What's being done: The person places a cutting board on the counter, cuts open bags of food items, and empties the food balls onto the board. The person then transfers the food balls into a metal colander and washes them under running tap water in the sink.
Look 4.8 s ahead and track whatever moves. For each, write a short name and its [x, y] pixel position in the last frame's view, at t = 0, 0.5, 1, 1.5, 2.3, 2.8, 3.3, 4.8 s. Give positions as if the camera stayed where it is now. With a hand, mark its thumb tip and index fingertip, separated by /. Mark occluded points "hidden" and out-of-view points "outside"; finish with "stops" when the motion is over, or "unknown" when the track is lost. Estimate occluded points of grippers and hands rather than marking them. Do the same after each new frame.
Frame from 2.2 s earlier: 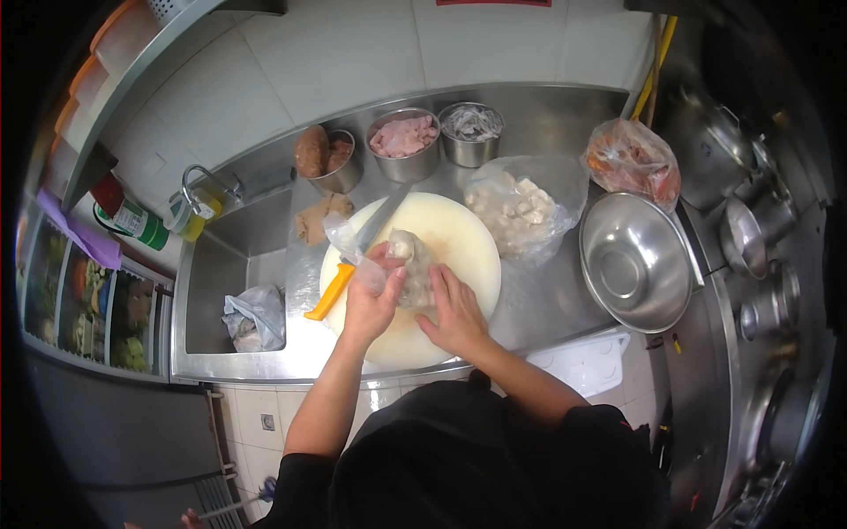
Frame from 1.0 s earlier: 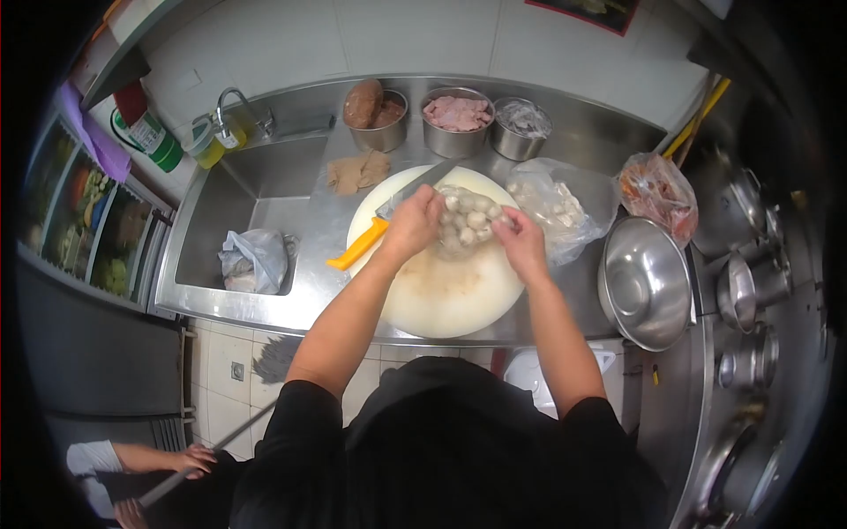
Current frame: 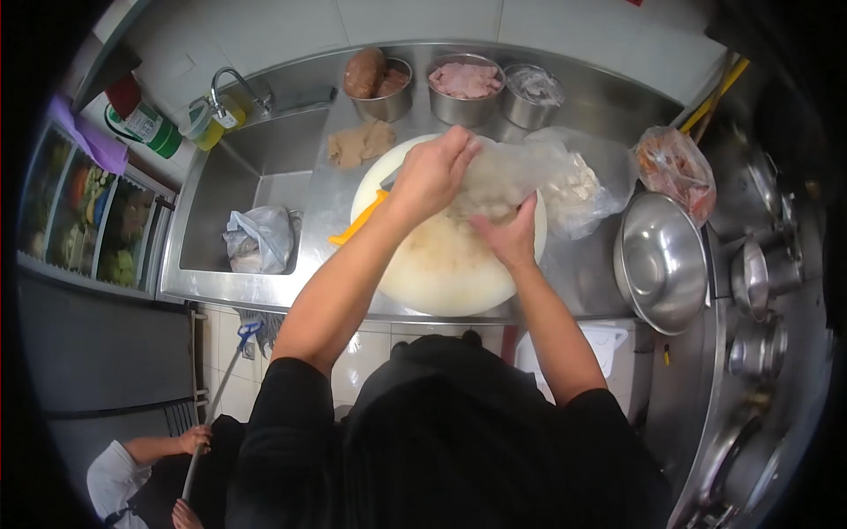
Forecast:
clear plastic bag of food balls: [496, 179] [484, 182] [478, 181] [476, 172] [490, 161] [474, 128] [426, 104] [520, 121]
pile of white food balls: [487, 198] [478, 206] [473, 211] [471, 207] [480, 225] [474, 216] [451, 217] [457, 212]
left hand: [475, 147]/[469, 149] [475, 140]/[461, 140] [472, 141]/[460, 136] [430, 196]/[427, 189] [467, 177]/[469, 164] [448, 162]/[455, 153] [415, 143]/[419, 134] [407, 208]/[410, 170]
right hand: [468, 220]/[520, 179] [458, 222]/[514, 173] [457, 221]/[500, 176] [468, 218]/[492, 183] [493, 209]/[510, 182] [472, 216]/[493, 184] [471, 215]/[492, 181] [532, 151]/[541, 135]

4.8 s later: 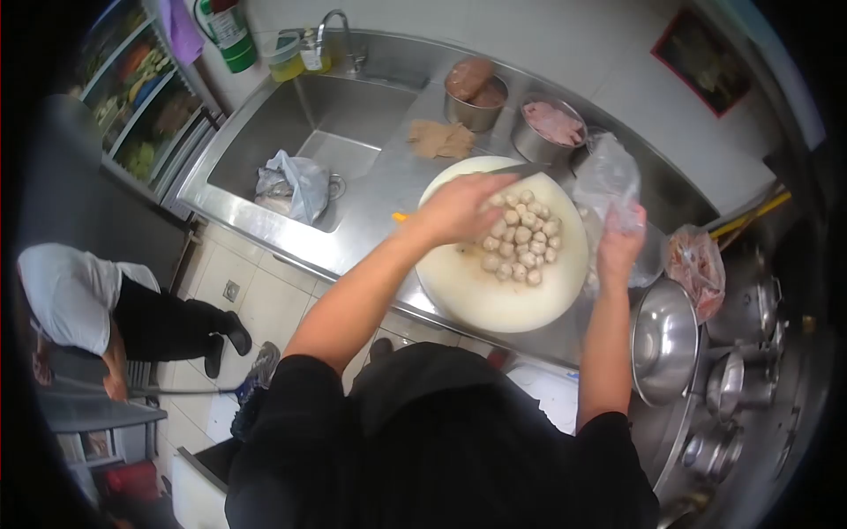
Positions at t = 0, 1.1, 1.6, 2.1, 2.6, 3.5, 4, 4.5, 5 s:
clear plastic bag of food balls: [609, 183] [478, 503] hidden hidden hidden hidden hidden hidden hidden
yellow-handled knife: [487, 179] [457, 188] [468, 192] stops
left hand: [499, 216]/[513, 184] [450, 208]/[444, 197] [459, 212]/[446, 193] [455, 222]/[445, 200] [459, 220]/[448, 201] [443, 220]/[435, 205] [567, 342]/[573, 330] [578, 343]/[582, 333] [582, 342]/[580, 332]
right hand: [609, 211]/[620, 201] [477, 505]/[476, 509] [446, 477]/[455, 481] [565, 257]/[586, 238] [583, 272]/[596, 259] [642, 315]/[650, 311] [592, 431]/[578, 426] [567, 347]/[568, 345] [569, 312]/[578, 309]

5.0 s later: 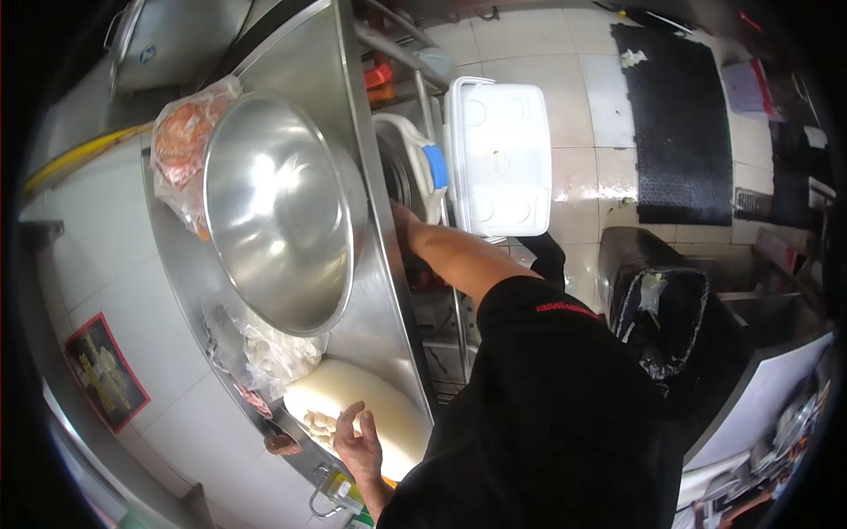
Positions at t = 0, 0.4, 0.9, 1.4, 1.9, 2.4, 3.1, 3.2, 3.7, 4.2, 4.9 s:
large metal colander: hidden [431, 175] [486, 522] [313, 528] outside [331, 521] outside [349, 526] [334, 518] [324, 517] [382, 515]
pile of white food balls: [320, 426] [320, 426] [320, 426] [320, 426] [320, 426] [332, 434] [330, 480] [330, 480] [325, 482] outside outside
left hand: [366, 412]/[360, 408] [370, 419]/[361, 410] [439, 528]/[419, 478] outside/[353, 520] outside [369, 528]/[363, 521] outside/[379, 526] outside/[381, 523] [372, 528]/[371, 518] [361, 527]/[357, 515] [417, 525]/[417, 516]
right hand: [371, 237]/[363, 222] [444, 273]/[439, 266] [541, 505]/[522, 509] [383, 523]/outside [361, 458]/[340, 460] [325, 452]/[315, 451] [377, 473]/[335, 458] [376, 476]/[340, 463] [353, 455]/[343, 454] [313, 515]/[296, 500] [374, 484]/[375, 483]

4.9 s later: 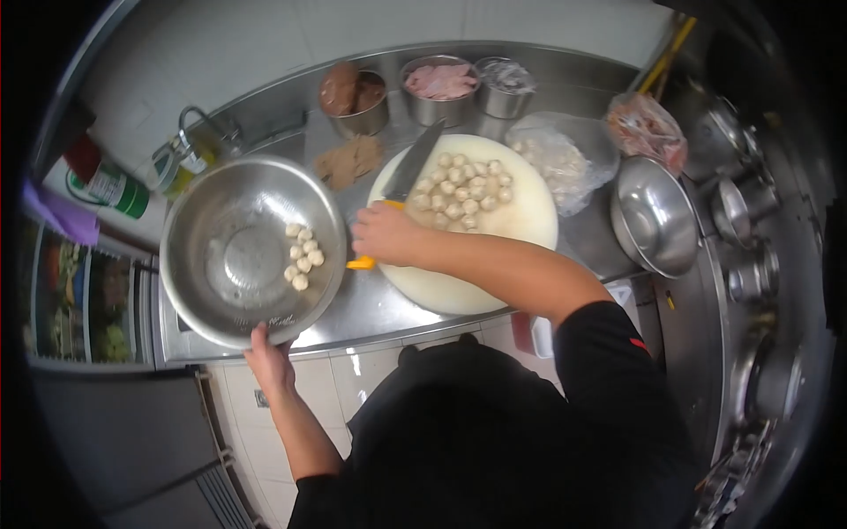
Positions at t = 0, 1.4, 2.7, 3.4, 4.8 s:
yellow-handled knife: [393, 200] [561, 162] [561, 162] [561, 162] [590, 150]
large metal colander: [253, 251] [306, 184] [280, 231] [294, 213] [294, 208]
pile of white food balls: [461, 190] [415, 198] [294, 247] [315, 220] [328, 213]
left hand: [261, 322]/[259, 313] [300, 261]/[294, 250] [281, 294]/[284, 281] [290, 268]/[300, 264] [579, 158]/[575, 158]
right hand: [370, 245]/[369, 245] [433, 242]/[428, 170] [379, 170]/[381, 159] [368, 133]/[366, 124] [581, 189]/[583, 176]

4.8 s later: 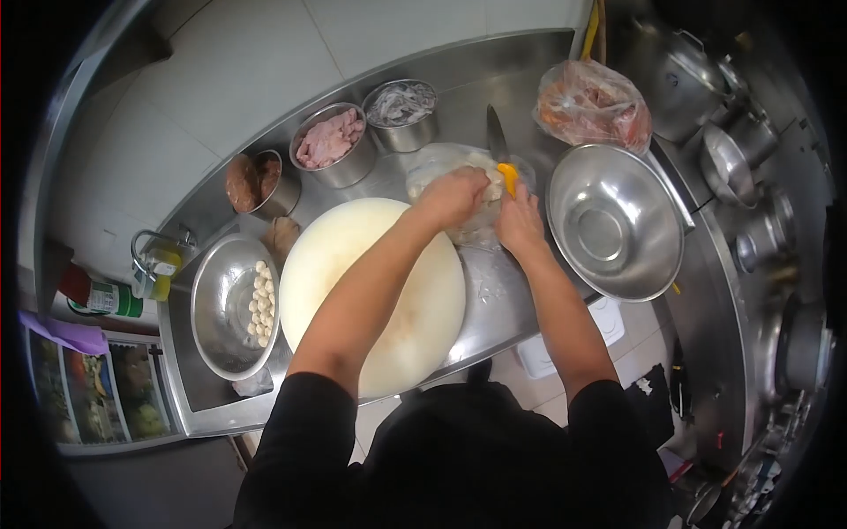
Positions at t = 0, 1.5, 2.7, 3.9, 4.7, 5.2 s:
clear plastic bag of food balls: [466, 189] [345, 245] [318, 285] [291, 288] [303, 310] [324, 257]
yellow-handled knife: [504, 165] [501, 189] [500, 146] [233, 416] [300, 304] [320, 289]
left hand: [475, 191]/[475, 190] [297, 218]/[309, 231] [393, 294]/[380, 268] [245, 430]/[233, 428] [299, 333]/[283, 322] [328, 262]/[326, 250]
right hand: [502, 218]/[503, 199] [383, 217]/[385, 210] [497, 153]/[503, 157] [292, 230]/[303, 222] [326, 252]/[334, 250] [376, 245]/[382, 207]

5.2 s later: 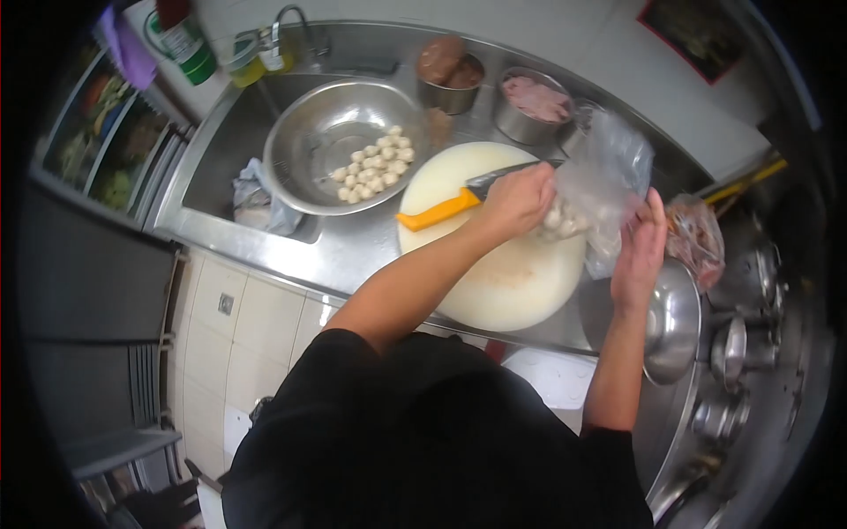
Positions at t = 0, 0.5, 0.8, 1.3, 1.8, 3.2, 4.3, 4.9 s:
clear plastic bag of food balls: [589, 192] [372, 103] [350, 106] [318, 99] [661, 366] hidden hidden hidden
large metal colander: [347, 145] [347, 145] [354, 153] [365, 153] [352, 143] [342, 146] [283, 145] [287, 144]
pile of white food balls: [373, 165] [373, 165] [368, 176] [370, 176] [359, 155] [335, 158] [283, 158] [285, 155]
left hand: [549, 191]/[545, 179] [365, 87]/[375, 94] [292, 132]/[280, 115] [283, 136]/[287, 136] [288, 148]/[299, 155] [271, 166]/[287, 168] [235, 175]/[246, 174] [241, 172]/[251, 168]
right hand: [625, 219]/[629, 199] [407, 113]/[415, 101] [391, 105]/[398, 108] [370, 73]/[379, 78] [664, 421]/[660, 413] [311, 155]/[321, 135] [269, 129]/[277, 104] [282, 149]/[290, 130]

